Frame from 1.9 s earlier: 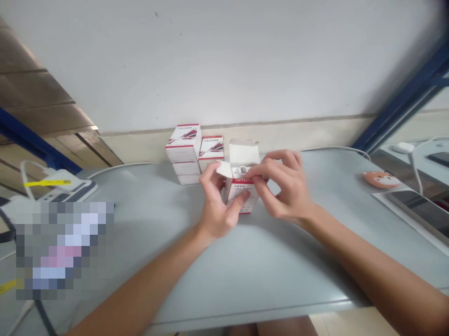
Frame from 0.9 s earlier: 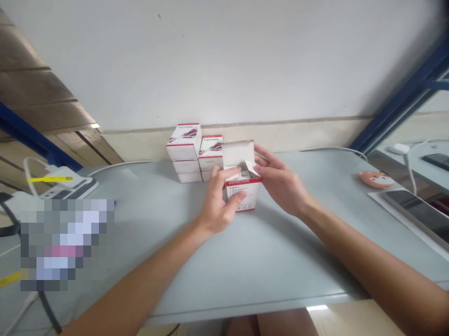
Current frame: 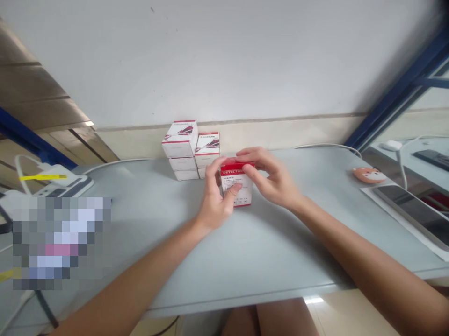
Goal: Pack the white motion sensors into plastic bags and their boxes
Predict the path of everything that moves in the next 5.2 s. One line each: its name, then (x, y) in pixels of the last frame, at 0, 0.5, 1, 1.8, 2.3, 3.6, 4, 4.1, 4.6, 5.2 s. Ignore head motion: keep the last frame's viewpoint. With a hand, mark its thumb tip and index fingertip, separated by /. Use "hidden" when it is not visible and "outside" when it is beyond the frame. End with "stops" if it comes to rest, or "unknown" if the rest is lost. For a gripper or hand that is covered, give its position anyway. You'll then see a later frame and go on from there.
white and red detector box: (237, 184) (237, 179) (229, 172) (243, 142) (204, 131) (324, 125) stops
white and red detector box: (180, 138) (180, 138) (180, 138) (180, 138) (180, 138) (297, 129) stops
white and red detector box: (182, 163) (182, 163) (182, 163) (182, 163) (182, 163) (298, 152) (300, 152) (300, 152) (291, 145) (291, 145)
white and red detector box: (186, 175) (186, 175) (186, 175) (186, 175) (186, 175) (299, 162) (301, 162) (302, 161) (291, 163) (291, 163)
white and red detector box: (208, 148) (208, 148) (208, 148) (208, 148) (208, 148) (323, 149) stops
white and red detector box: (202, 173) (202, 173) (202, 173) (202, 173) (202, 173) (317, 161) stops
left hand: (241, 185)/(224, 159) (237, 178)/(226, 157) (226, 167)/(210, 157) (170, 151)/(144, 136) (167, 149)/(182, 146) unknown
right hand: (244, 167)/(236, 165) (239, 176)/(236, 150) (237, 190)/(230, 164) (248, 154)/(257, 138) (199, 154)/(185, 135) (328, 134)/(318, 132) (332, 132)/(319, 126) (333, 132)/(318, 126) (327, 140)/(353, 107) (292, 147)/(293, 130)

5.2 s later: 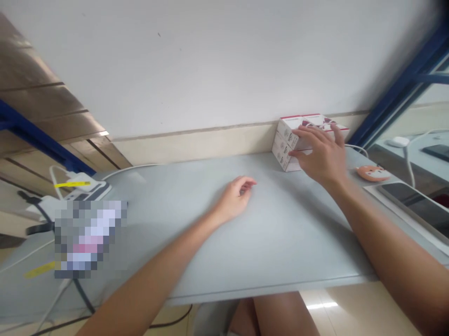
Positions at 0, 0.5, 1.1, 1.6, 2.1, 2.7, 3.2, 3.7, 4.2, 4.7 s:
white and red detector box: (297, 132) (247, 158) (238, 167) (245, 177) (251, 182) (240, 180) (237, 186) (236, 185) (239, 184) (235, 176)
small white mounting bracket: hidden hidden hidden hidden hidden hidden hidden (230, 178) (237, 173) (255, 149)
left hand: (250, 191)/(256, 186) (243, 171)/(243, 164) (246, 183)/(226, 156) (256, 200)/(229, 161) (257, 204)/(244, 175) (251, 187)/(239, 170) (232, 173)/(236, 171) (219, 171)/(220, 168) (248, 190)/(232, 167) (238, 181)/(232, 169)
right hand: (292, 149)/(292, 132) (257, 177)/(264, 153) (240, 168)/(236, 153) (248, 176)/(244, 165) (258, 155)/(253, 160) (257, 168)/(244, 162) (247, 174)/(235, 165) (254, 175)/(251, 166) (253, 170)/(245, 170) (259, 156)/(257, 157)

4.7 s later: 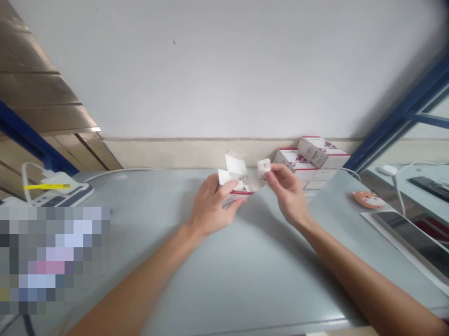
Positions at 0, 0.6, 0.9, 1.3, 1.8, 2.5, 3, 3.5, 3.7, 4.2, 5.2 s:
white and red detector box: (236, 191) (234, 189) (236, 191) (236, 190) (235, 190) (237, 190) (243, 187) (247, 190) (244, 188) (226, 184) (193, 183)
small white mounting bracket: (264, 168) (257, 198) stops
left hand: (240, 197)/(236, 186) (239, 197)/(237, 179) (239, 197)/(242, 179) (240, 197)/(240, 178) (237, 196)/(235, 175) (239, 194)/(239, 174) (243, 198)/(252, 183) (245, 201)/(251, 185) (244, 200)/(235, 170) (228, 189)/(222, 165) (229, 180)/(229, 175)
right hand: (266, 174)/(262, 175) (265, 181)/(262, 175) (264, 200)/(250, 192) (259, 190)/(249, 187) (258, 189)/(264, 189) (266, 177)/(261, 176) (257, 182)/(255, 181) (251, 186)/(253, 189) (255, 181)/(258, 185) (295, 155)/(295, 163) (283, 160)/(284, 169)

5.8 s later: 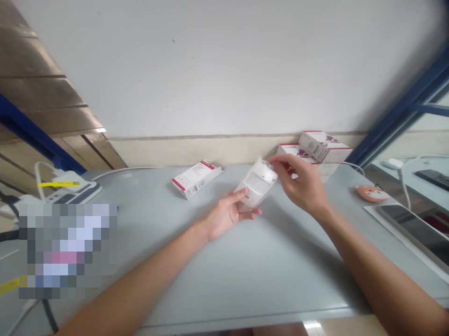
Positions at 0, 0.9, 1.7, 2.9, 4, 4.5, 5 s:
white motion sensor: (256, 184) (258, 187) (254, 188) (240, 190) (250, 212) (254, 220) (251, 219)
clear plastic bag: (258, 180) (261, 181) (275, 167) hidden (249, 169) stops
left hand: (248, 189)/(256, 191) (243, 184)/(256, 188) (243, 190)/(248, 186) (233, 181)/(248, 179) (242, 200)/(261, 211) (247, 208)/(263, 214) (243, 208)/(258, 214)
right hand: (275, 164)/(269, 165) (272, 162)/(270, 164) (299, 149)/(308, 146) (261, 170)/(254, 171) (323, 131)/(319, 141) (355, 124)/(349, 137) (342, 131)/(339, 136)

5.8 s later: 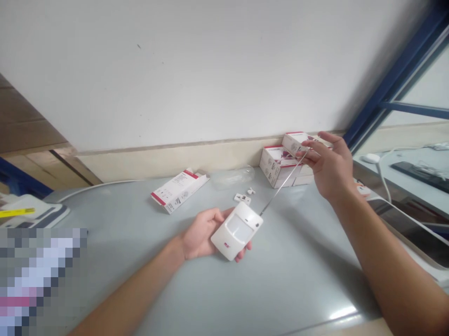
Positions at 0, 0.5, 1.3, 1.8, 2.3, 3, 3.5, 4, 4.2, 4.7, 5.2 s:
white motion sensor: (236, 231) (232, 218) (198, 191) (203, 192) (226, 204) (217, 196) (219, 195) (212, 197) (217, 199) (221, 191) (221, 190)
clear plastic bag: (233, 177) (233, 177) (233, 177) (231, 179) (229, 180) (227, 174) (234, 170) (219, 164) (224, 163) (220, 170) (218, 181)
left hand: (227, 219)/(248, 222) (224, 209)/(238, 206) (192, 194)/(207, 185) (194, 189)/(201, 184) (217, 209)/(226, 198) (210, 199)/(218, 187) (217, 201)/(218, 185) (207, 185)/(210, 186) (211, 187)/(215, 185) (212, 197)/(210, 178) (217, 200)/(219, 188)
right hand: (307, 143)/(321, 136) (266, 166)/(273, 162) (235, 191)/(232, 177) (229, 177)/(226, 177) (243, 175)/(244, 175) (233, 188)/(230, 188) (231, 190)/(229, 190) (227, 193)/(226, 188) (228, 183)/(228, 181) (228, 190)/(224, 183) (228, 198)/(226, 192)

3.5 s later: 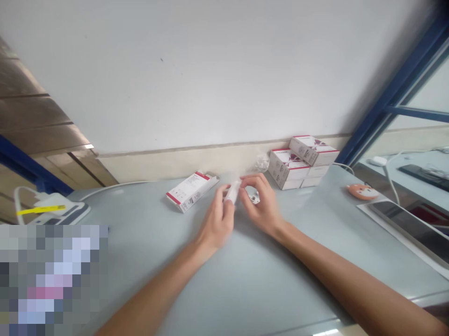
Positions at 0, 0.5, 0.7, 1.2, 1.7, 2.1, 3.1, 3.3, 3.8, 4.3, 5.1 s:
white motion sensor: (232, 194) (225, 196) (230, 198) (233, 191) (233, 190) (233, 191) (219, 184) (221, 186) (216, 185) (220, 187) (228, 180)
clear plastic bag: (249, 170) (234, 165) (238, 164) (234, 171) (232, 181) (233, 186) (222, 186) (224, 188) (223, 186) (225, 188) (228, 180)
left hand: (230, 200)/(230, 185) (221, 184)/(223, 186) (225, 186)/(228, 185) (226, 196)/(222, 179) (229, 199)/(231, 188) (234, 200)/(234, 195) (212, 176)/(214, 174) (212, 176)/(215, 175) (214, 177)/(213, 177) (217, 180)/(214, 179) (231, 194)/(215, 169)
right hand: (244, 190)/(243, 190) (240, 192)/(239, 188) (241, 183)/(239, 182) (240, 190)/(236, 183) (240, 197)/(237, 192) (238, 207)/(238, 199) (235, 200)/(237, 197) (237, 196)/(239, 196) (240, 182)/(237, 182) (235, 187)/(238, 193) (248, 185)/(253, 180)

